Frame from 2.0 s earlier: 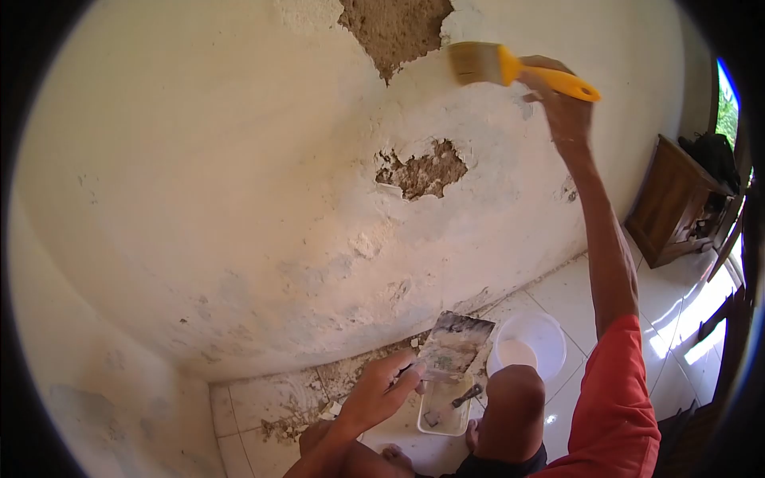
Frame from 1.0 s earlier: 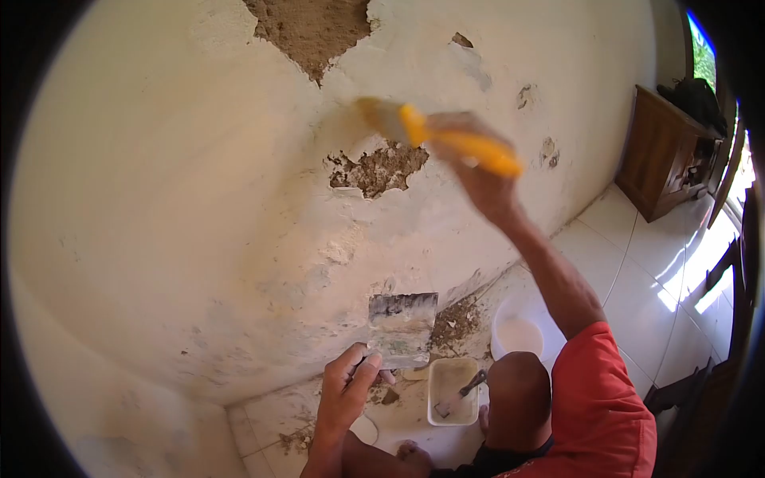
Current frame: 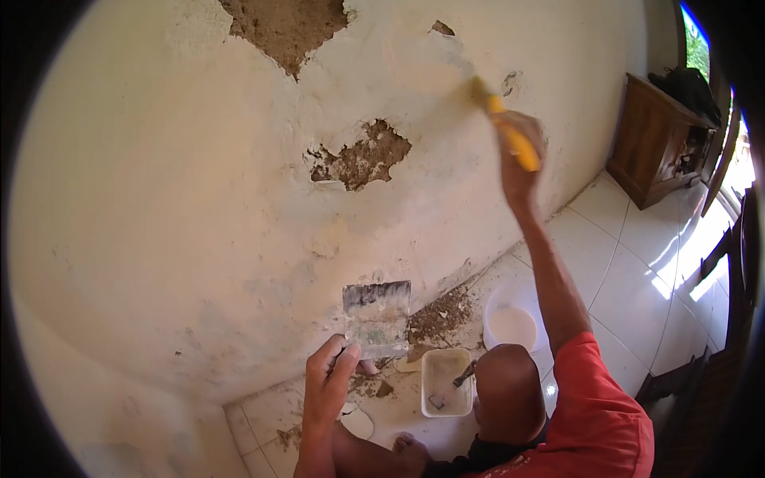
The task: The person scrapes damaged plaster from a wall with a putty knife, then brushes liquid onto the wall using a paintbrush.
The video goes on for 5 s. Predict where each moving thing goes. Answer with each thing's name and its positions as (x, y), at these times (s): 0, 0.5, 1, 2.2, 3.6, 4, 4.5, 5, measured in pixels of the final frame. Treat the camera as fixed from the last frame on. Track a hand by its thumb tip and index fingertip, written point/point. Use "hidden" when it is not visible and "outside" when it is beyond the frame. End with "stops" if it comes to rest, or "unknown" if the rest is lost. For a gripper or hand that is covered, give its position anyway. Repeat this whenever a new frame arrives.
yellow-handled paintbrush: (498, 115) (464, 6) (281, 183) (324, 145) (463, 211) (376, 263) (431, 220) (527, 123)
wide plaster-stained putty knife: (377, 320) (376, 322) (258, 325) (202, 362) (217, 354) (224, 361) (231, 361) (252, 345)
left hand: (354, 348)/(360, 360) (353, 349)/(358, 360) (262, 368)/(275, 361) (211, 400)/(240, 395) (226, 393)/(238, 382) (235, 400)/(243, 389) (241, 400)/(239, 381) (260, 383)/(250, 358)
right hand: (496, 130)/(499, 119) outside (289, 201)/(274, 192) (279, 142)/(276, 138) (461, 223)/(461, 212) (385, 279)/(378, 271) (433, 233)/(425, 230) (520, 132)/(519, 123)

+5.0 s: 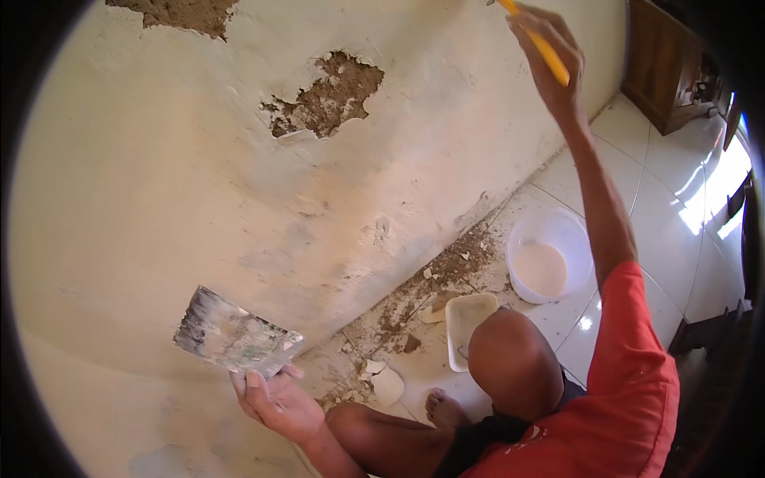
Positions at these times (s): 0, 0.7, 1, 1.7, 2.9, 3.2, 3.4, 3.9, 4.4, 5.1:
yellow-handled paintbrush: (521, 22) (507, 87) (410, 172) (437, 117) (404, 247) (518, 120) (544, 209) (502, 228) (454, 195) (546, 264)
wide plaster-stained putty knife: (237, 336) (245, 326) (259, 313) (251, 308) (235, 314) (224, 327) (228, 321) (225, 324) (227, 324) (235, 320)
left hand: (248, 377)/(240, 348) (251, 368)/(243, 340) (264, 356)/(258, 328) (256, 353)/(263, 338) (250, 365)/(259, 354) (233, 373)/(236, 354) (240, 368)/(247, 354) (238, 372)/(250, 361) (237, 372)/(245, 357) (241, 360)/(251, 351)
right hand: (514, 33)/(512, 22) (514, 104)/(508, 96) (425, 192)/(418, 187) (455, 133)/(449, 124) (420, 250)/(417, 247) (525, 128)/(521, 114) (551, 206)/(548, 200) (516, 233)/(511, 223) (467, 206)/(462, 193) (543, 268)/(543, 265)

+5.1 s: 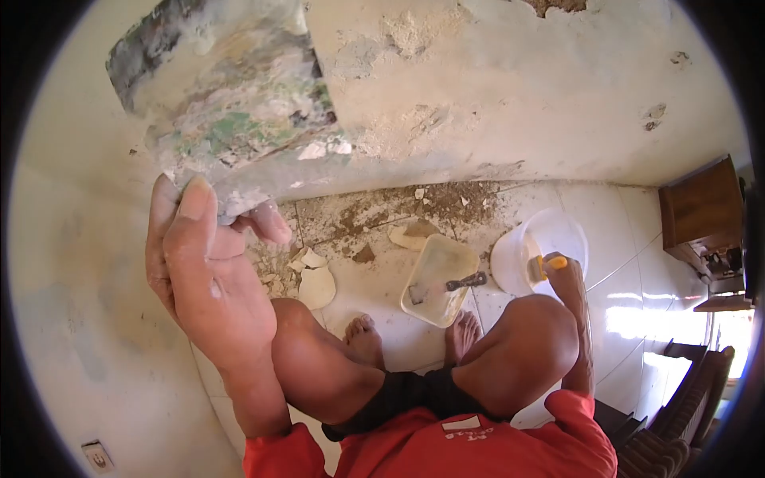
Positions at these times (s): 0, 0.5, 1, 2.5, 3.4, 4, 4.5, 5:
yellow-handled paintbrush: (547, 265) (568, 273) (563, 234) (411, 189) (454, 206) (388, 227) (301, 211) (400, 193)
wide plaster-stained putty knife: (229, 102) (261, 103) (259, 99) (165, 164) (101, 261) (100, 309) (96, 313) (104, 303)
left hand: (193, 194)/(223, 181) (203, 185)/(236, 170) (210, 182)/(243, 191) (158, 286)/(163, 233) (122, 328)/(145, 303) (138, 342)/(136, 320) (134, 343)/(140, 333) (142, 338)/(150, 327)
right hand: (544, 267)/(544, 264) (569, 278)/(568, 270) (576, 249)/(576, 235) (422, 206)/(413, 194) (472, 191)/(461, 195) (392, 246)/(386, 243) (307, 229)/(318, 206) (386, 205)/(384, 198)

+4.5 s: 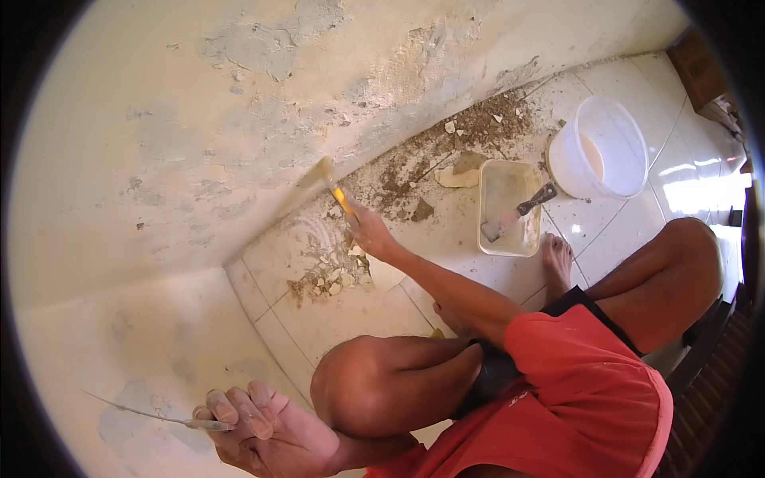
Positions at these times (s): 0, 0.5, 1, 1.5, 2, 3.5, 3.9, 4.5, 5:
yellow-handled paintbrush: (338, 195) (432, 133) (462, 134) (449, 129) (414, 151) (394, 169) (418, 143) (353, 188) (439, 138)
wide plaster-stained putty knife: (158, 416) (160, 402) (162, 391) (157, 382) (160, 368) (175, 378) (175, 363) (165, 355) (166, 342)
left hand: (212, 426)/(213, 414) (218, 418)/(220, 404) (209, 416)/(220, 394) (223, 410)/(225, 390) (216, 402)/(211, 365) (215, 417)/(209, 379) (210, 402)/(211, 370) (205, 393)/(213, 361) (205, 383)/(212, 355)
right hand: (353, 211)/(353, 182) (424, 151)/(418, 145) (463, 142)/(452, 144) (459, 143)/(453, 128) (435, 170)/(423, 158) (398, 181)/(393, 180) (425, 162)/(413, 149) (370, 215)/(361, 184) (444, 141)/(432, 155)

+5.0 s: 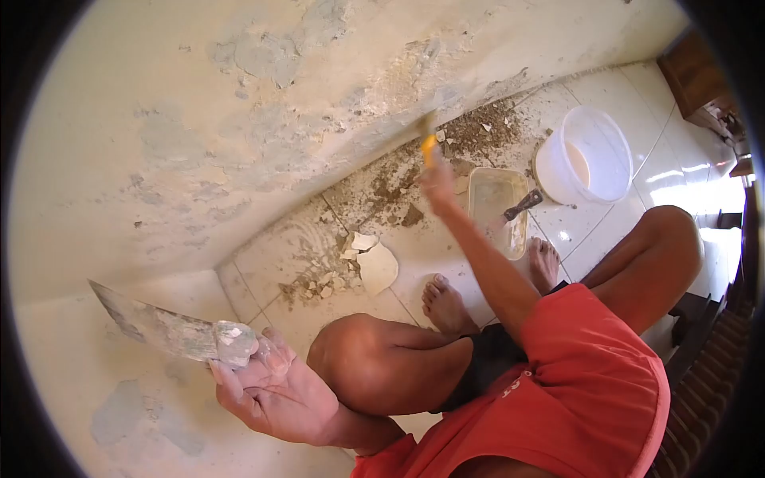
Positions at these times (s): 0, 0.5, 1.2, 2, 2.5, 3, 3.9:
yellow-handled paintbrush: (429, 146) (478, 120) (505, 105) (433, 104) (424, 97) (231, 177) (319, 166)
wide plaster-stained putty knife: (171, 330) (168, 337) (172, 335) (166, 346) (156, 352) (147, 341) (174, 364)
left hand: (208, 371)/(216, 343) (203, 372)/(218, 353) (210, 374)/(217, 343) (206, 393)/(217, 366) (194, 396)/(203, 370) (179, 384)/(190, 362) (208, 395)/(204, 378)
right hand: (434, 148)/(422, 162) (470, 148)/(472, 127) (500, 129)/(504, 109) (425, 146)/(433, 112) (417, 138)/(422, 102) (251, 203)/(242, 160) (333, 248)/(334, 187)

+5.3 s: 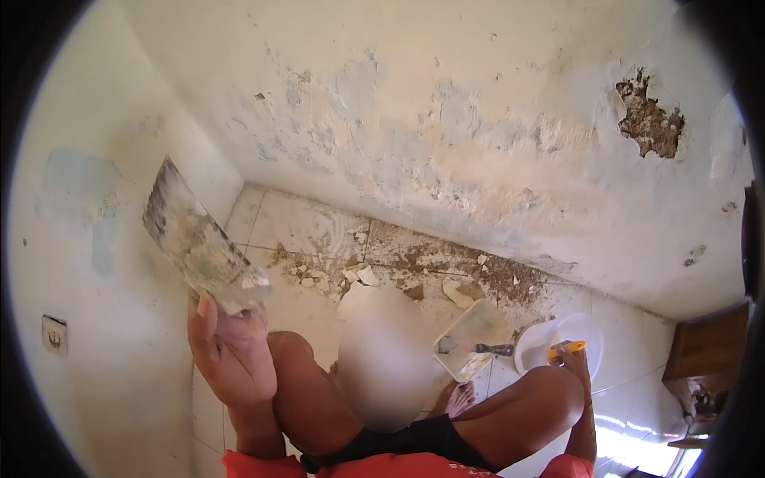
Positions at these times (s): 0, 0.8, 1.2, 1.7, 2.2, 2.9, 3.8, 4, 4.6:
yellow-handled paintbrush: (564, 350) (515, 196) (494, 48) (461, 156) (392, 176) (302, 165) (304, 50) (341, 170) (352, 178)
wide plaster-stained putty knife: (201, 241) (185, 294) (163, 308) (163, 306) (165, 309) (162, 309) (160, 306) (157, 309) (149, 321)
left hand: (198, 302)/(203, 279) (189, 331)/(205, 325) (171, 334)/(187, 331) (170, 332)/(184, 329) (172, 341)/(192, 325) (166, 336)/(177, 326) (160, 332)/(170, 319) (158, 337)/(170, 328) (156, 339)/(163, 329)
right hand: (566, 342)/(560, 346) (524, 214)/(527, 182) (498, 59)/(482, 34) (461, 176)/(454, 157) (394, 192)/(381, 179) (317, 166)/(298, 158) (316, 64)/(288, 55) (350, 185)/(331, 175) (349, 189)/(345, 181)

